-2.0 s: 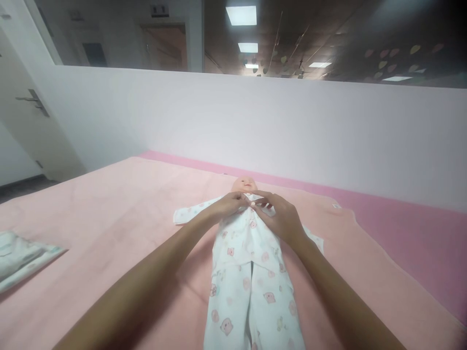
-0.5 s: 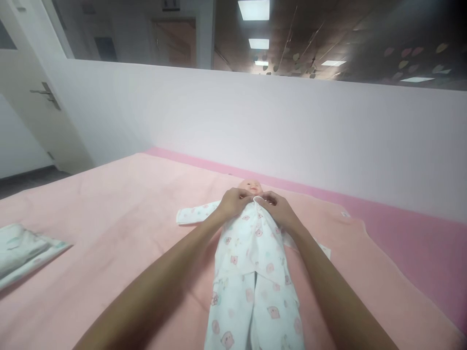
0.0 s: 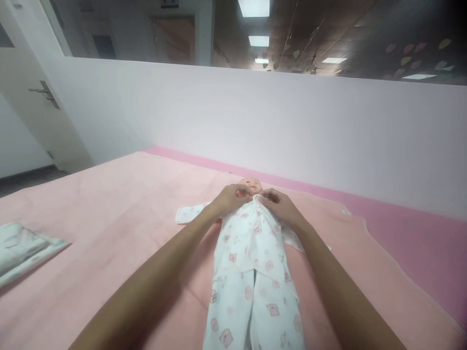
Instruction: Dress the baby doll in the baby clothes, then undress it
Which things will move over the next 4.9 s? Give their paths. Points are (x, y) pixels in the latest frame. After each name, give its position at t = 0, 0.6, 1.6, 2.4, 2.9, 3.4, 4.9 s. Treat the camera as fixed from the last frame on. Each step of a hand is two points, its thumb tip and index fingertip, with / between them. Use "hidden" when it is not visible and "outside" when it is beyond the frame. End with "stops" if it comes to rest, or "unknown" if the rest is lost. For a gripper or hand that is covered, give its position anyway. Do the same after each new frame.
left hand: (254, 198)/(255, 198) (254, 196)/(255, 198) (258, 201)/(256, 202) (254, 198)/(253, 199) (254, 199)/(252, 193) (254, 198)/(252, 195) (235, 236)/(229, 229)
right hand: (258, 198)/(258, 198) (256, 198)/(257, 198) (257, 201)/(259, 199) (257, 198)/(259, 198) (258, 200)/(259, 198) (257, 201)/(258, 198) (277, 269)/(273, 256)

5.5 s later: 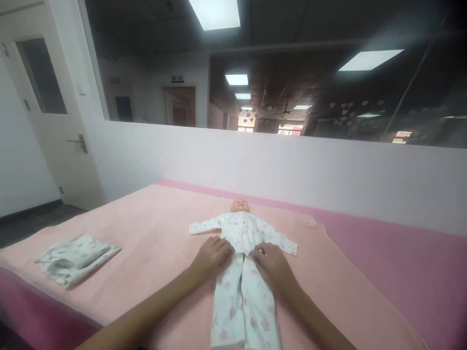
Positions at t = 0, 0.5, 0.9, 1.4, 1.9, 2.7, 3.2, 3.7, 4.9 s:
left hand: (230, 253)/(232, 255) (213, 264)/(209, 266) (210, 251)/(204, 257) (194, 225)/(192, 226) (191, 221)/(188, 219) (222, 259)/(218, 254) (216, 262)/(209, 263) (214, 246)/(202, 251) outside/(205, 348)
right hand: (260, 257)/(252, 258) (270, 270)/(281, 280) (283, 257)/(292, 270) (293, 244)/(296, 245) (302, 241)/(307, 242) (269, 267)/(277, 269) (273, 268)/(282, 277) (282, 254)/(284, 266) outside

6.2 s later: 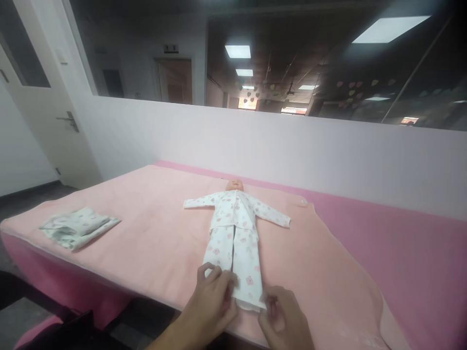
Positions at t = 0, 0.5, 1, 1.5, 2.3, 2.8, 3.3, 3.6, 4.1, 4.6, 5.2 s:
left hand: (225, 300)/(237, 291) (221, 283)/(223, 278) (231, 199)/(228, 203) (233, 203)/(230, 209) stops

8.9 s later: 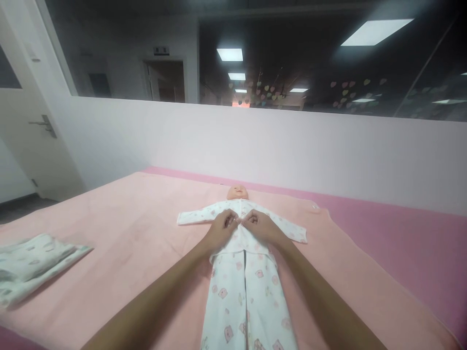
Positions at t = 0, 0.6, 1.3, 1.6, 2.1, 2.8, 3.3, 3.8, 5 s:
left hand: (242, 218)/(237, 224) (239, 220)/(237, 224) (241, 219)/(237, 225) (242, 219)/(237, 224) (244, 218)/(240, 224) (241, 224)/(243, 221) (241, 218)/(238, 215) (244, 208)/(239, 211) (248, 207)/(238, 214)
right hand: (242, 223)/(247, 225) (240, 225)/(245, 228) (239, 223)/(245, 225) (241, 224)/(248, 226) (243, 224)/(250, 225) (248, 216)/(250, 221) (241, 208)/(245, 208) (243, 210)/(245, 211) (244, 208)/(249, 210)

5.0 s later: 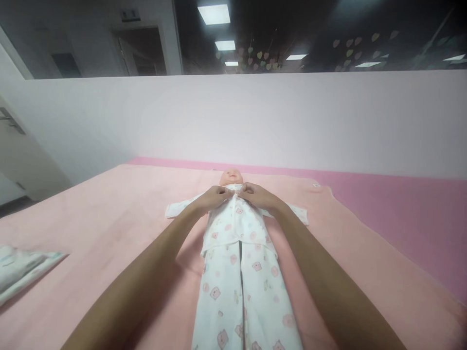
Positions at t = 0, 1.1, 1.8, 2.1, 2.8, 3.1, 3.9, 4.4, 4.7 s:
left hand: (240, 194)/(229, 202) (237, 193)/(229, 202) (235, 185)/(231, 194) (235, 186)/(230, 193) (235, 184)/(231, 191) (236, 185)/(230, 191) (236, 186)/(233, 191) (238, 187)/(237, 183) (240, 220)/(230, 208)
right hand: (236, 196)/(243, 197) (238, 197)/(240, 195) (236, 185)/(239, 189) (236, 188)/(237, 190) (237, 187)/(239, 189) (238, 186)/(241, 188) (239, 186)/(240, 187) (235, 186)/(243, 187) (242, 240)/(251, 230)

